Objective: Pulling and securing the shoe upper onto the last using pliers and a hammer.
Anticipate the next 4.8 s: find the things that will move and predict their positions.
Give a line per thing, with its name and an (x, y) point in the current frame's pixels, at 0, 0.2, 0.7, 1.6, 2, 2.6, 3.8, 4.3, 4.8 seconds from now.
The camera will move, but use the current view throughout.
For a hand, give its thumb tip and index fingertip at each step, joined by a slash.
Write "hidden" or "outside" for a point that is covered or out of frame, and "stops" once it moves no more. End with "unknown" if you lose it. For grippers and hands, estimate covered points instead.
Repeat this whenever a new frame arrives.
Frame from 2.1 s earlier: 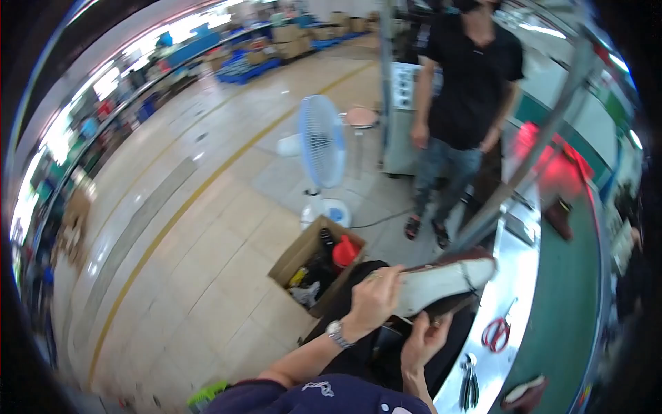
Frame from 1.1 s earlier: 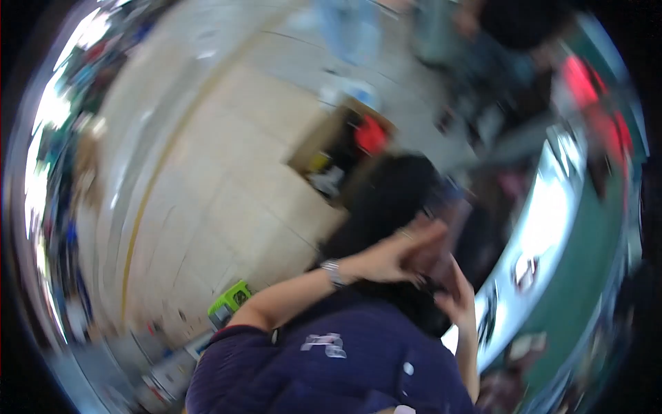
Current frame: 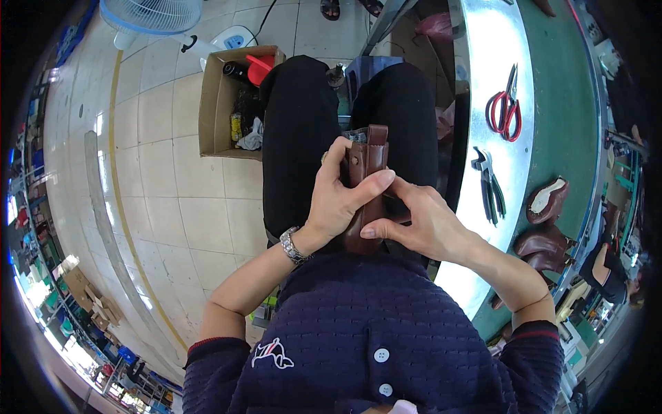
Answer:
brown leather boot on last: (366, 191) (364, 180) (361, 168) (361, 172) (360, 174) (379, 151) (337, 125) (346, 119) (347, 120)
green-handled lasting pliers: (488, 183) (488, 183) (488, 183) (488, 183) (488, 183) (488, 183) (481, 200) (401, 78) (393, 83)
black tie string: hidden hidden hidden hidden hidden hidden (338, 79) (355, 77) (360, 82)
left hand: (388, 177)/(366, 162) (386, 159)/(366, 149) (346, 122)/(364, 123) (349, 125)/(367, 113) (358, 172)/(350, 113) (372, 220)/(360, 125) (348, 81)/(332, 78) (346, 60)/(335, 35) (347, 50)/(355, 38)
right hand: (364, 232)/(375, 163) (362, 224)/(378, 157) (377, 213)/(390, 132) (351, 222)/(397, 135) (370, 220)/(401, 137) (393, 186)/(420, 126) (482, 204)/(477, 192) (409, 103)/(399, 62) (387, 108)/(389, 68)

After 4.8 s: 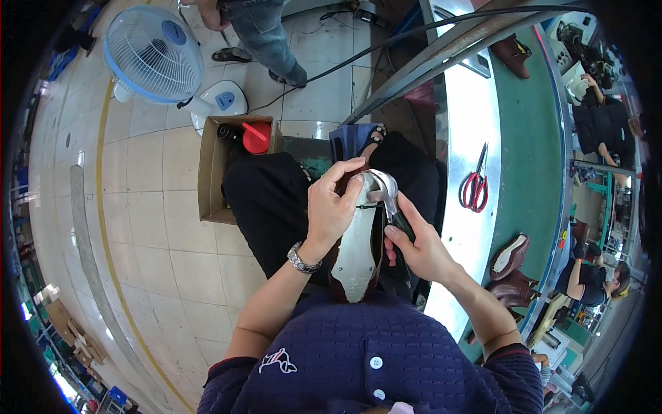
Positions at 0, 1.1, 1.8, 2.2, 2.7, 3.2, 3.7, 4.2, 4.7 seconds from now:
brown leather boot on last: (357, 238) (355, 241) (351, 237) (365, 237) (369, 270) (366, 270) stops
green-handled lasting pliers: (392, 210) (387, 191) (389, 176) (444, 230) (404, 275) (401, 309) (393, 307) stops
black tie string: (366, 206) (359, 212) (353, 203) (365, 244) hidden hidden hidden hidden hidden
left hand: (357, 176)/(362, 162) (353, 183)/(354, 165) (356, 236)/(327, 192) (367, 282)/(346, 215) (382, 250)/(375, 227) (380, 251)/(373, 241) (370, 251)/(364, 255) (358, 239)/(359, 250) (365, 243)/(360, 252)
right hand: (387, 233)/(389, 192) (394, 218)/(395, 166) (389, 212)/(390, 158) (407, 269)/(427, 205) (370, 310)/(386, 268) (391, 313)/(389, 314) (377, 312)/(398, 321) (381, 305)/(394, 327) (378, 309)/(403, 325)

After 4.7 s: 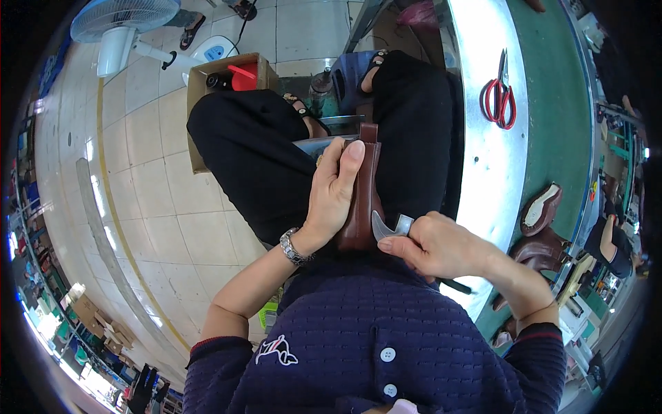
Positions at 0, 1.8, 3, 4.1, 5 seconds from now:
brown leather boot on last: (362, 195) (319, 147) (343, 125) (335, 124) (330, 129)
green-handled lasting pliers: (403, 238) hidden (512, 193) hidden (484, 199)
red-handled scissors: (499, 94) (507, 92) (423, 164) (480, 67) (478, 72)
black tie string: hidden (311, 107) (338, 81) (82, 105) hidden
left hand: (355, 146)/(355, 166) (322, 127)/(313, 114) (333, 133)/(315, 101) unknown
right hand: (380, 243)/(419, 271) (491, 109)/(503, 102) (436, 169)/(395, 218) (474, 84)/(482, 77) (483, 194)/(499, 187)

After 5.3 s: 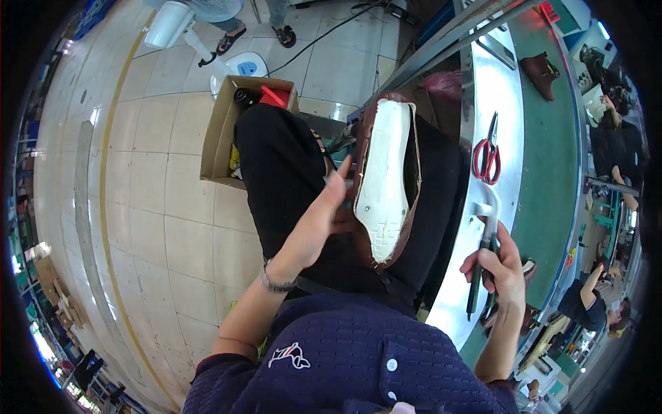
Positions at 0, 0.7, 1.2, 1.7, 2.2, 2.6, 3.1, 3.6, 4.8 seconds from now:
brown leather boot on last: (387, 181) (386, 179) (380, 181) (377, 178) (377, 180) (374, 179) (372, 181) (384, 172) (449, 130)
green-handled lasting pliers: (486, 240) (403, 212) (395, 141) (376, 165) (358, 198) (352, 197) (348, 229) (388, 247) (488, 146)
left hand: (334, 173)/(354, 166) (375, 153)/(364, 128) (378, 167)/(365, 139) (376, 193)/(363, 147) (363, 203)/(357, 169) (347, 198)/(346, 169) (371, 254)/(372, 231) (373, 266)/(373, 245) (429, 161)/(449, 113)
right hand: (480, 248)/(482, 216) (436, 238)/(404, 185) (420, 168)/(387, 125) (402, 194)/(374, 142) (405, 213)/(359, 169) (409, 216)/(359, 164) (396, 243)/(343, 212) (407, 261)/(359, 250) (457, 177)/(469, 143)

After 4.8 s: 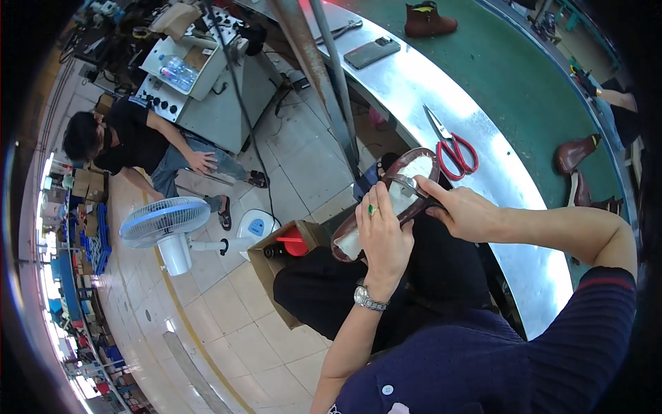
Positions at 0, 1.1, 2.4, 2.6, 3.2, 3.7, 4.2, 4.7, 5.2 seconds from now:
brown leather boot on last: (388, 204) (384, 206) (384, 209) (386, 208) (382, 212) (398, 238) (374, 286) (400, 291) (410, 308)
green-handled lasting pliers: (419, 190) (417, 158) (399, 193) (381, 205) (368, 224) (430, 181) (456, 259) (446, 315) (447, 323)
left hand: (406, 221)/(382, 183) (407, 214)/(385, 188) (383, 231)/(367, 201) (383, 237)/(373, 206) (378, 251)/(325, 219) (364, 264)/(296, 222) (395, 308)/(361, 263) (397, 333)/(370, 261) (414, 289)/(404, 277)
right hand: (432, 213)/(417, 180) (429, 173)/(408, 136) (419, 204)/(377, 175) (417, 218)/(380, 189) (400, 232)/(359, 195) (443, 205)/(421, 157) (462, 256)/(449, 258) (441, 305)/(437, 308) (442, 331)/(445, 319)

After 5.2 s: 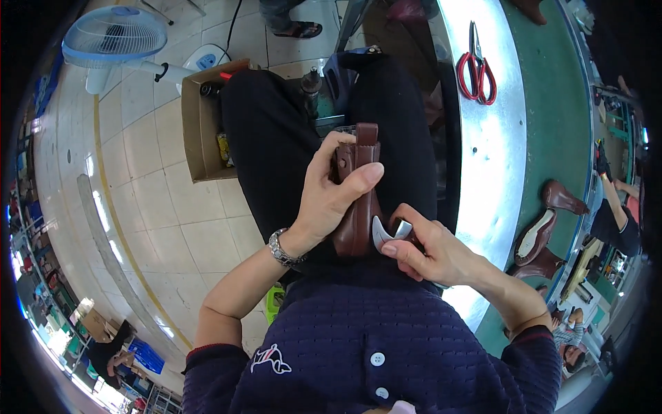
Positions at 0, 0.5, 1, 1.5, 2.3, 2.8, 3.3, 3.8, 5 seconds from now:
brown leather boot on last: (357, 195) (349, 181) (342, 155) (351, 171) (355, 164) (353, 164) (363, 180) (351, 174) (358, 159)
green-handled lasting pliers: (401, 240) (384, 218) (388, 210) (386, 226) (393, 207) (485, 159) (484, 173) stops
left hand: (378, 168)/(364, 151) (368, 143)/(355, 142) (345, 106)/(348, 116) (357, 126)/(356, 136) (362, 120)/(356, 134) (349, 111)/(355, 129) (368, 135)/(362, 148) (355, 131)/(348, 143) (337, 126)/(336, 105)
right hand: (385, 248)/(389, 235) (377, 231)/(395, 215) (386, 195)/(392, 201) (379, 236)/(393, 220) (379, 220)/(397, 211) (487, 169)/(487, 145) (373, 213)/(371, 175) (353, 216)/(372, 185) (347, 110)/(343, 109)

